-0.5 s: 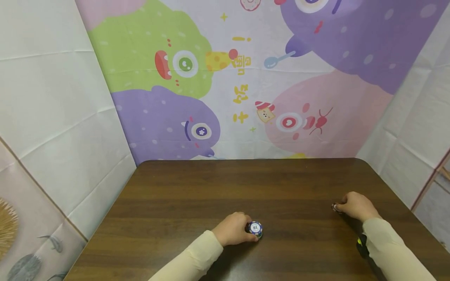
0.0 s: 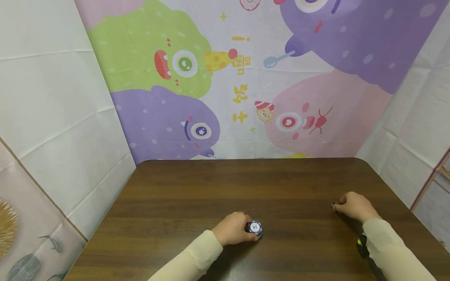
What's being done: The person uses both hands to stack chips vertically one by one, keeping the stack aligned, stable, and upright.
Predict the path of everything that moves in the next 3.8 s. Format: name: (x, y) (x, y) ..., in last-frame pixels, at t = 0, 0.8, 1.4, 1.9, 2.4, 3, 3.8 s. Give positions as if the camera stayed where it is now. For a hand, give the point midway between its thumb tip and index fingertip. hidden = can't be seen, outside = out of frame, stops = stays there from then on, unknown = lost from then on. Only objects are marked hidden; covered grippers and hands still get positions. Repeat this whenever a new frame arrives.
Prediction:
brown poker chip: (335, 206) (335, 206) (312, 199) (283, 203) (263, 212) (255, 219) (254, 226)
right hand: (329, 203) (327, 204) (304, 196) (277, 201) (258, 210) (252, 214) (250, 223)

